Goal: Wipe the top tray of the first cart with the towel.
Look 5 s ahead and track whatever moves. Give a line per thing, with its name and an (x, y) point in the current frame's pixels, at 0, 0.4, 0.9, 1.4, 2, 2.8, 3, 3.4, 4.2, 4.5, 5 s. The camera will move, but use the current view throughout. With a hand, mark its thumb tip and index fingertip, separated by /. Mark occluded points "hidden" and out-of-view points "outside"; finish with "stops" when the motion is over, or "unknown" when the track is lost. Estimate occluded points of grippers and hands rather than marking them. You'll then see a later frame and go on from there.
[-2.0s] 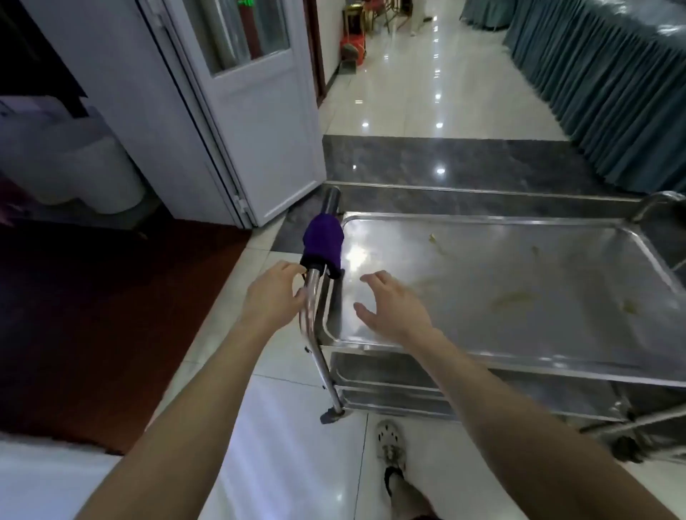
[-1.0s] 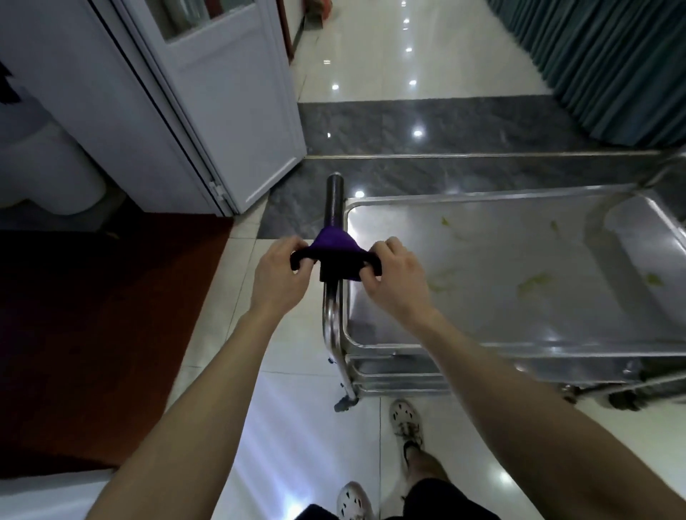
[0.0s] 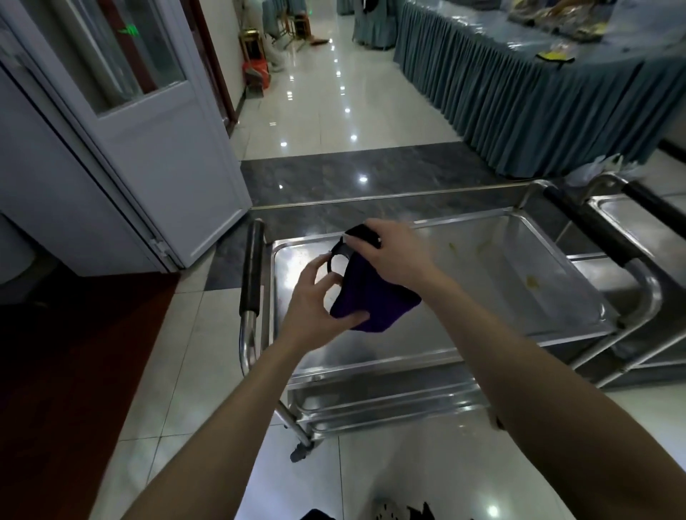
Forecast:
purple towel with black trim: (371, 287) (353, 300) (346, 342) (348, 345) (357, 333) (333, 241) (327, 252) (317, 326) (333, 248) (310, 242) (309, 325)
left hand: (364, 313)/(351, 290) (336, 290)/(328, 280) (318, 336)/(313, 319) (280, 286)/(265, 261) (265, 282)/(260, 257) (273, 256)/(262, 235) stops
right hand: (350, 236)/(358, 244) (353, 292)/(352, 273) (375, 321)/(378, 298) (320, 354)/(337, 323) (330, 344)/(346, 315) (309, 247)/(320, 233) (304, 259)/(315, 244) (292, 342)/(305, 313) (310, 250)/(324, 236) (285, 246)/(298, 233) (284, 342)/(292, 318)

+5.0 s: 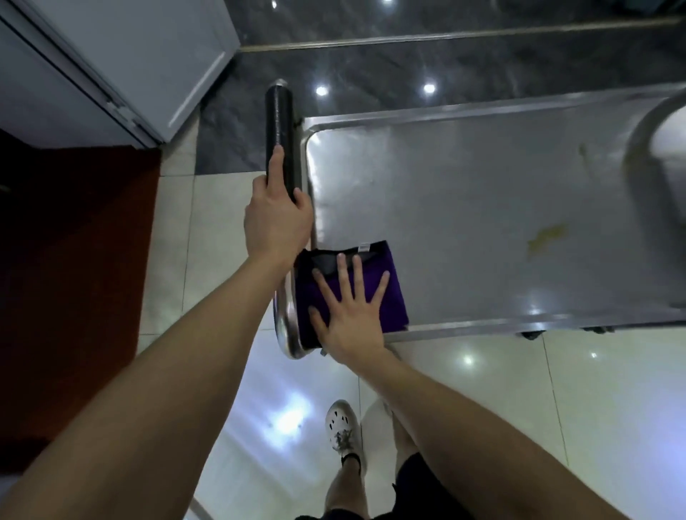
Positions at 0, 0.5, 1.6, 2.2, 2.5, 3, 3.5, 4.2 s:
purple towel with black trim: (349, 294) (462, 215) (462, 166) (483, 274) (485, 278) (516, 276) (529, 137) (503, 161)
left hand: (295, 186)/(273, 143) (296, 187)/(276, 142) (295, 188)/(272, 144) (304, 183)/(282, 137) (370, 236)/(378, 198) (457, 212)/(444, 187) (473, 242)/(458, 170) (470, 234)/(454, 166)
right hand: (314, 307)/(322, 271) (425, 224)/(441, 190) (423, 166)/(443, 142) (449, 295)/(451, 258) (449, 298)/(453, 252) (513, 305)/(485, 277) (499, 140)/(511, 113) (485, 188)/(474, 158)

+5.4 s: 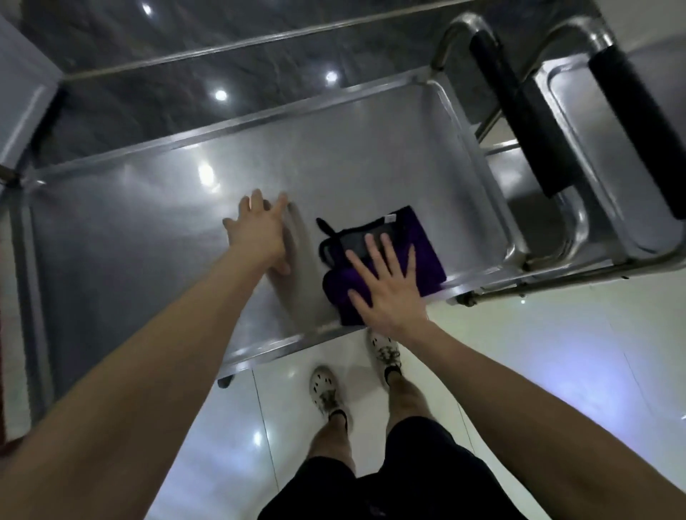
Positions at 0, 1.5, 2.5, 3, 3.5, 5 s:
purple towel with black trim: (383, 265) (328, 123) (387, 221) (299, 120) (348, 247) (229, 325)
left hand: (289, 272)/(281, 188) (319, 247)/(312, 166) (309, 277)/(249, 218) (302, 258)/(246, 203) (294, 266)/(245, 203) (179, 382)/(165, 374)
right hand: (351, 288)/(355, 248) (314, 151)/(299, 127) (374, 254)/(358, 216) (272, 146)/(266, 115) (321, 277)/(317, 239) (268, 314)/(280, 288)

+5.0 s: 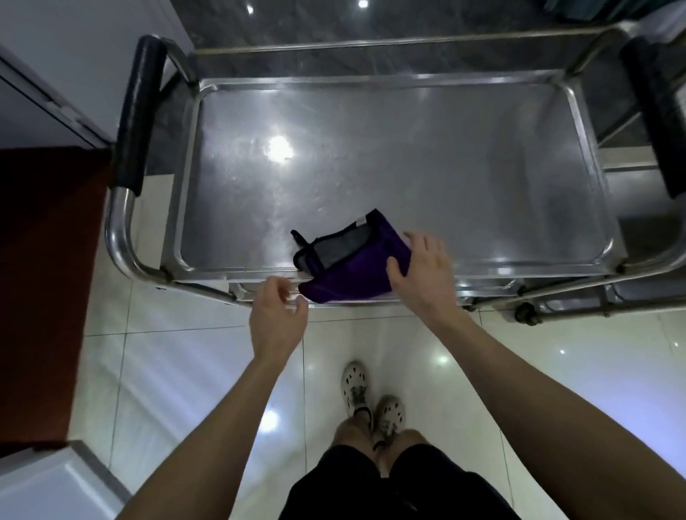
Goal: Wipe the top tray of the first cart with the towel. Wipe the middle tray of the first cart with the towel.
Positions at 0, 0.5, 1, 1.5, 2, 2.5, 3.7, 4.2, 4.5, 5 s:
purple towel with black trim: (354, 259) (356, 263) (352, 258) (354, 290) (323, 363) (280, 367) (303, 287) (313, 249) (271, 247) (307, 269)
left hand: (301, 299)/(294, 288) (333, 284)/(319, 293) (353, 308)/(330, 309) (359, 326)/(327, 307) (273, 327)/(272, 324) (251, 369)/(246, 348) (224, 278)/(229, 291) stops
right hand: (394, 256)/(405, 236) (403, 239)/(406, 245) (395, 290)/(400, 263) (390, 307)/(385, 292) (356, 313)/(357, 318) (325, 352)/(325, 339) (281, 297)/(287, 270) (288, 254)/(299, 230) (246, 257)/(254, 231) (287, 278)/(293, 253)

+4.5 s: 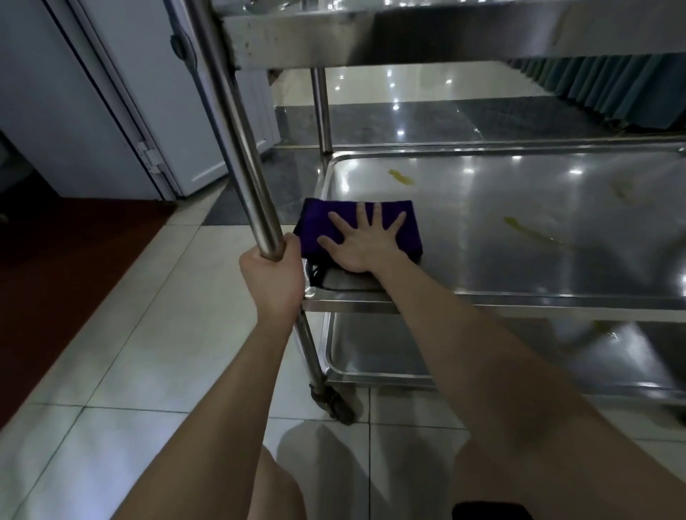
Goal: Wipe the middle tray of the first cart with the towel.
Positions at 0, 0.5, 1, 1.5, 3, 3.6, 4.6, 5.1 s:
purple towel with black trim: (359, 234) (424, 263) (503, 228) (399, 233) (520, 226) (417, 258) (546, 262) (608, 266)
left hand: (291, 240)/(283, 265) (292, 240)/(290, 264) (292, 245)/(282, 264) (291, 245)/(278, 264) (277, 242)/(274, 255) (281, 240)/(274, 258) (479, 248)/(460, 243) (462, 246)/(451, 244)
right hand: (321, 238)/(336, 212) (391, 269)/(398, 240) (453, 222)/(482, 202) (370, 235)/(376, 213) (467, 218)/(503, 203) (390, 268)/(384, 242) (505, 260)/(523, 231) (581, 271)/(581, 242)

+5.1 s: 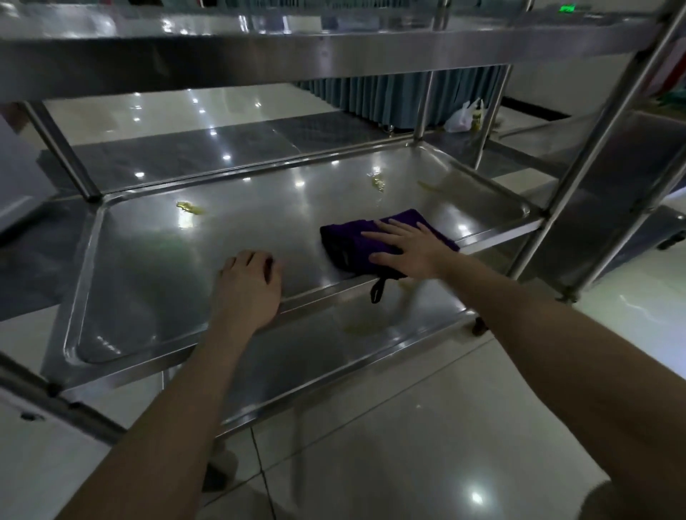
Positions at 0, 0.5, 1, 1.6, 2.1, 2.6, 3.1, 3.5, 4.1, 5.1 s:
purple towel with black trim: (387, 243) (424, 228) (370, 213) (383, 204) (462, 197) (400, 225) (451, 190) (409, 212) (366, 219) (355, 250)
left hand: (272, 264)/(266, 264) (330, 239)/(316, 240) (335, 243)/(319, 246) (333, 244)/(319, 243) (321, 244)/(314, 241) (317, 240)/(309, 238) (326, 237)/(314, 241) (323, 232)/(312, 232) (273, 244)/(255, 242) (266, 232)/(261, 247)
right hand: (371, 254)/(366, 230) (392, 241)/(392, 212) (350, 223)/(340, 203) (361, 212)/(359, 192) (441, 198)/(437, 184) (391, 236)/(373, 220) (429, 190)/(426, 177) (391, 223)/(377, 203) (341, 232)/(331, 208) (328, 278)/(314, 244)

